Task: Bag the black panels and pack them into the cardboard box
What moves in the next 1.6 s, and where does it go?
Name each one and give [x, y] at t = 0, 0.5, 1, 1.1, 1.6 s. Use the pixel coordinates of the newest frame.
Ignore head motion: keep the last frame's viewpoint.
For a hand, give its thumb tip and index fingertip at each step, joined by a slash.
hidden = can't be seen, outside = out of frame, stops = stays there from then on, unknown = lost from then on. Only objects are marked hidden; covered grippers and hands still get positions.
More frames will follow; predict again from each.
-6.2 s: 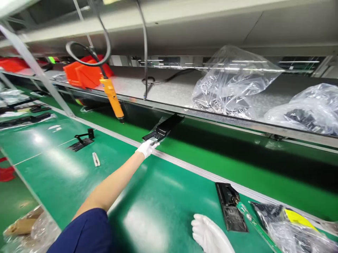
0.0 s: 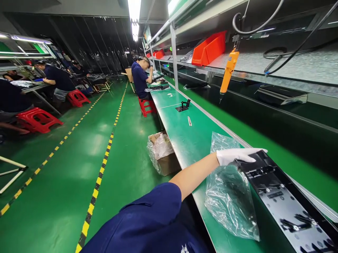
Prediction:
long black plastic panel: hidden [271, 205] outside [296, 244] [296, 242]

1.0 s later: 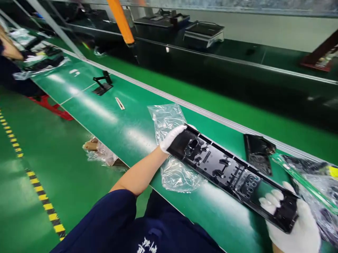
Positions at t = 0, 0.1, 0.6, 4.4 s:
long black plastic panel: [230, 174] [226, 170] [226, 169] [221, 168]

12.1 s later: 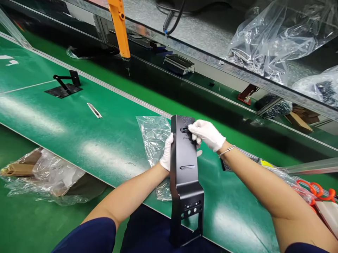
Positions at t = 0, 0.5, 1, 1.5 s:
right hand: [187, 127]/[193, 132] [191, 120]/[197, 115] [181, 128]/[183, 127] [184, 125]/[183, 120]

